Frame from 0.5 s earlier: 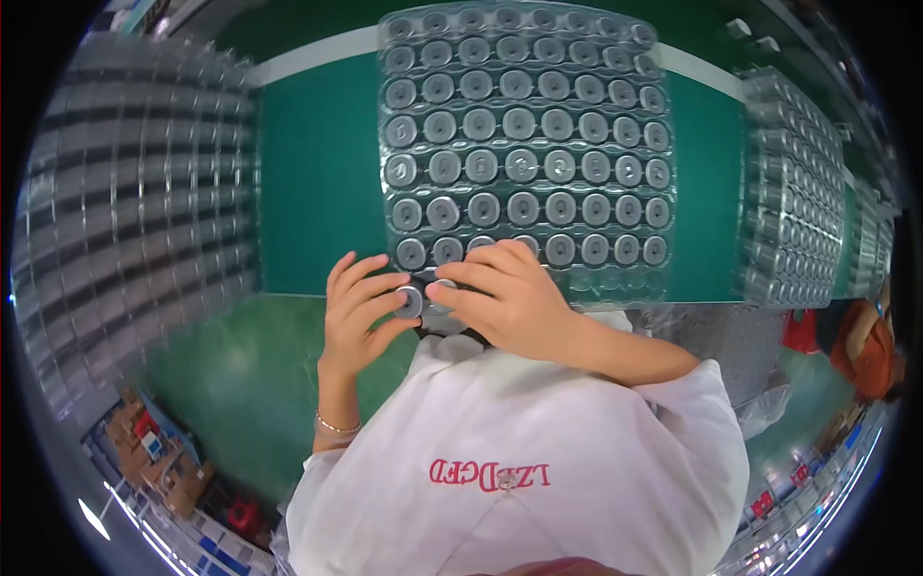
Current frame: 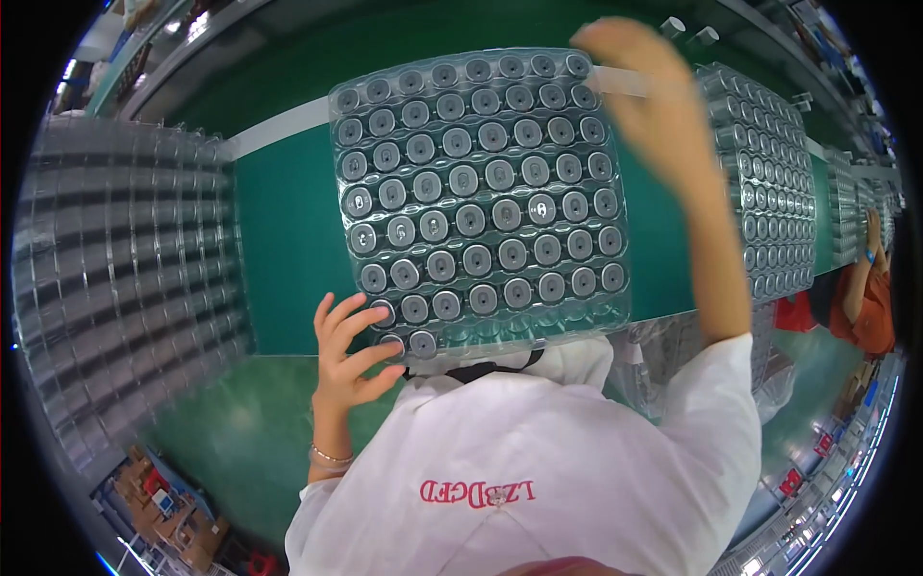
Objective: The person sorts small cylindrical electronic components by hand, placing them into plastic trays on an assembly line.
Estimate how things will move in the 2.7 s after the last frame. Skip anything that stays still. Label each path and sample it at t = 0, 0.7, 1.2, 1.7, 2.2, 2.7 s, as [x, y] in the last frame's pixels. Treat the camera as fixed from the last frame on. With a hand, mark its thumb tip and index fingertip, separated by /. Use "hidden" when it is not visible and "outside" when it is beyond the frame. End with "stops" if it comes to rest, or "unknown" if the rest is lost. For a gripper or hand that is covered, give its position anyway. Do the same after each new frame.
silver cylindrical component: [672, 27] [679, 30] outside [416, 121] [415, 126] [423, 129]
silver cylindrical component: [705, 37] [659, 6] outside [465, 97] [474, 116] [483, 119]
left hand: [407, 366]/[393, 350] [423, 306]/[417, 285] [426, 226]/[425, 210] [445, 156]/[422, 113] [443, 157]/[412, 111] [447, 157]/[422, 115]
right hand: [613, 93]/[599, 57] [681, 30]/[688, 23] outside [486, 135]/[474, 101] [501, 141]/[494, 97] [513, 88]/[498, 115]

